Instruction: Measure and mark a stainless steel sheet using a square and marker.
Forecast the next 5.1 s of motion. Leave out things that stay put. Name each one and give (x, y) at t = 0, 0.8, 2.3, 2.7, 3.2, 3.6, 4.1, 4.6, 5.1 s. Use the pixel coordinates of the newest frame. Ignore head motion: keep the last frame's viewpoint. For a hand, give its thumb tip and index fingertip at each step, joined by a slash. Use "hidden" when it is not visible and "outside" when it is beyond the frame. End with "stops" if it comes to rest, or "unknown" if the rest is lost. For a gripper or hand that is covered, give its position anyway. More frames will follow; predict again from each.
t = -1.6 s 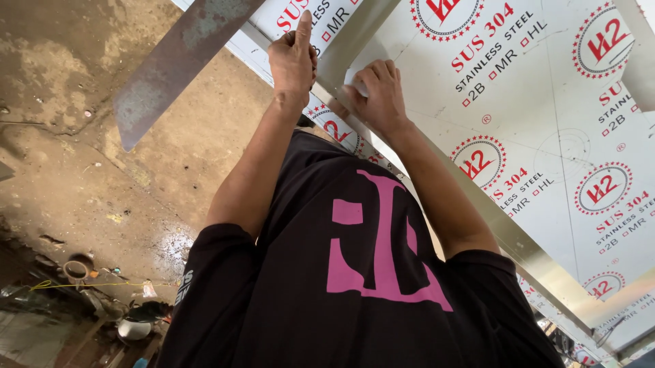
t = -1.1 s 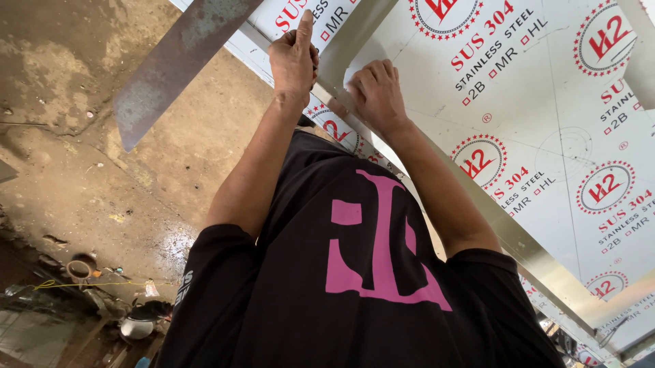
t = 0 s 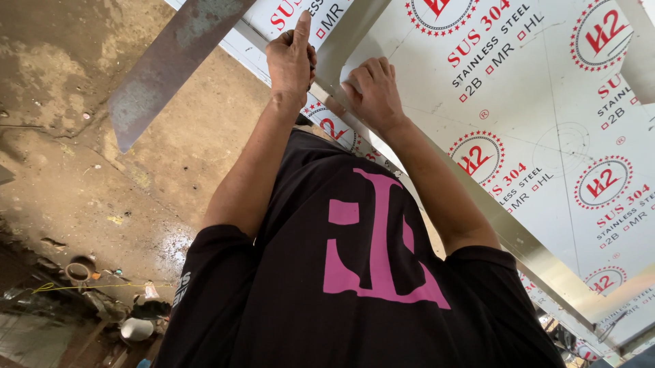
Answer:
crumpled black-and-white strip of protective film: hidden hidden (349, 79) (354, 78) (358, 72) (363, 67) (364, 69) (362, 64) (363, 63)
left hand: (306, 16)/(307, 57) (308, 13)/(308, 54) (346, 81)/(341, 75) (352, 75)/(346, 72) (356, 67)/(354, 64) (361, 62)/(357, 59) (361, 58)/(357, 56) (357, 56)/(353, 53) (360, 54)/(357, 51)
right hand: (347, 84)/(352, 79) (343, 88)/(348, 86) (350, 85)/(355, 81) (356, 90)/(364, 85) (363, 80)/(368, 76) (366, 75)/(372, 74) (374, 90)/(381, 88) (373, 73)/(381, 71) (367, 78)/(373, 71)

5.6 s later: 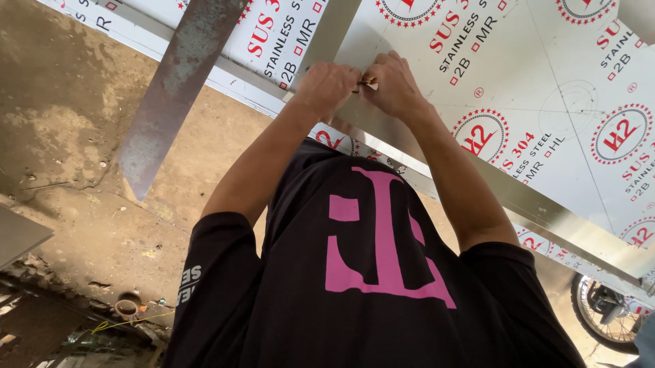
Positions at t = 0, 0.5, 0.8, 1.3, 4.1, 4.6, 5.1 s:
crumpled black-and-white strip of protective film: (362, 85) (362, 72) (353, 65) (346, 73) hidden outside outside
left hand: (339, 96)/(347, 80) (350, 73)/(344, 68) (349, 66)/(344, 59) (336, 81)/(328, 65) unknown
right hand: (362, 90)/(366, 86) (364, 91)/(367, 87) (349, 78)/(354, 67) (357, 69)/(354, 65) unknown

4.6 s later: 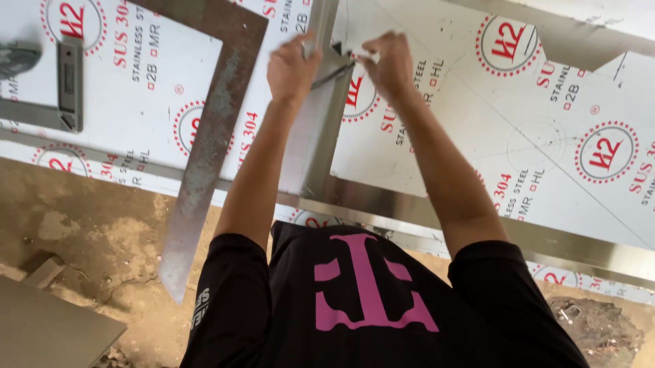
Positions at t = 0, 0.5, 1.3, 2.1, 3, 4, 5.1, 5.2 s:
crumpled black-and-white strip of protective film: (340, 63) (343, 65) (341, 47) (348, 37) outside (348, 0) outside outside
white protective film flap with black underside: (353, 10) (353, 10) (353, 10) (353, 10) hidden outside (366, 1) (364, 3)
left hand: (318, 50)/(311, 36) (336, 48)/(338, 48) outside (353, 6)/(349, 7) unknown
right hand: (361, 56)/(364, 44) (355, 51)/(357, 50) (355, 34)/(356, 27) (369, 9)/(372, 9) outside outside outside outside

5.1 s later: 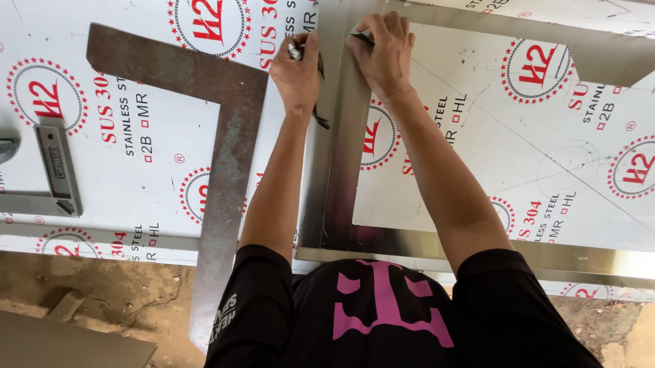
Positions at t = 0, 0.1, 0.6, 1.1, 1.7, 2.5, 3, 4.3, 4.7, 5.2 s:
crumpled black-and-white strip of protective film: (307, 59) (305, 60) (302, 62) (300, 63) (301, 64) (307, 65) (381, 46) (338, 88) (308, 36) (322, 2)
white protective film flap with black underside: (363, 37) (362, 39) (362, 41) (363, 35) (365, 29) (383, 30) (376, 27) (381, 28) stops
left hand: (315, 35)/(313, 40) (311, 34)/(311, 41) (307, 36)/(310, 48) (306, 37)/(309, 49) (308, 38)/(311, 50) (318, 40)/(316, 47) (393, 45)/(383, 41) (339, 58)/(356, 63) (322, 16)/(320, 21) outside
right hand: (352, 40)/(361, 28) (352, 43)/(358, 32) (352, 43)/(357, 34) (353, 39)/(356, 38) (366, 36)/(369, 35) (405, 11)/(403, 13) (386, 27)/(388, 26) (366, 74)/(359, 42) (395, 17)/(414, 15) (410, 5)/(415, 6)

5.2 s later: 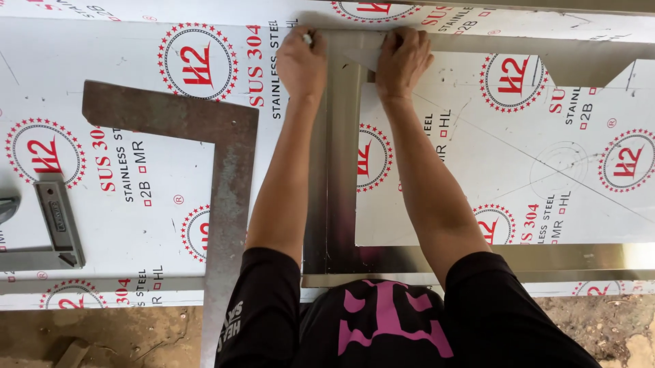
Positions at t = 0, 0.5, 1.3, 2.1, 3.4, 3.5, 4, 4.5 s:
crumpled black-and-white strip of protective film: (307, 40) (306, 78) hidden (316, 98) (279, 118) stops
white protective film flap with black underside: (364, 55) (364, 55) (364, 55) (362, 60) (351, 52) (355, 52) stops
left hand: (317, 35)/(311, 36) (315, 69)/(315, 60) (340, 66)/(337, 63) (313, 69)/(312, 60) (266, 93)/(277, 113) stops
right hand: (390, 34)/(395, 34) (382, 33)/(395, 37) (394, 32)/(403, 35) (378, 61)/(381, 60) (347, 53)/(357, 52) (348, 52)/(356, 51) (341, 53)/(346, 51) (342, 54)/(352, 52)

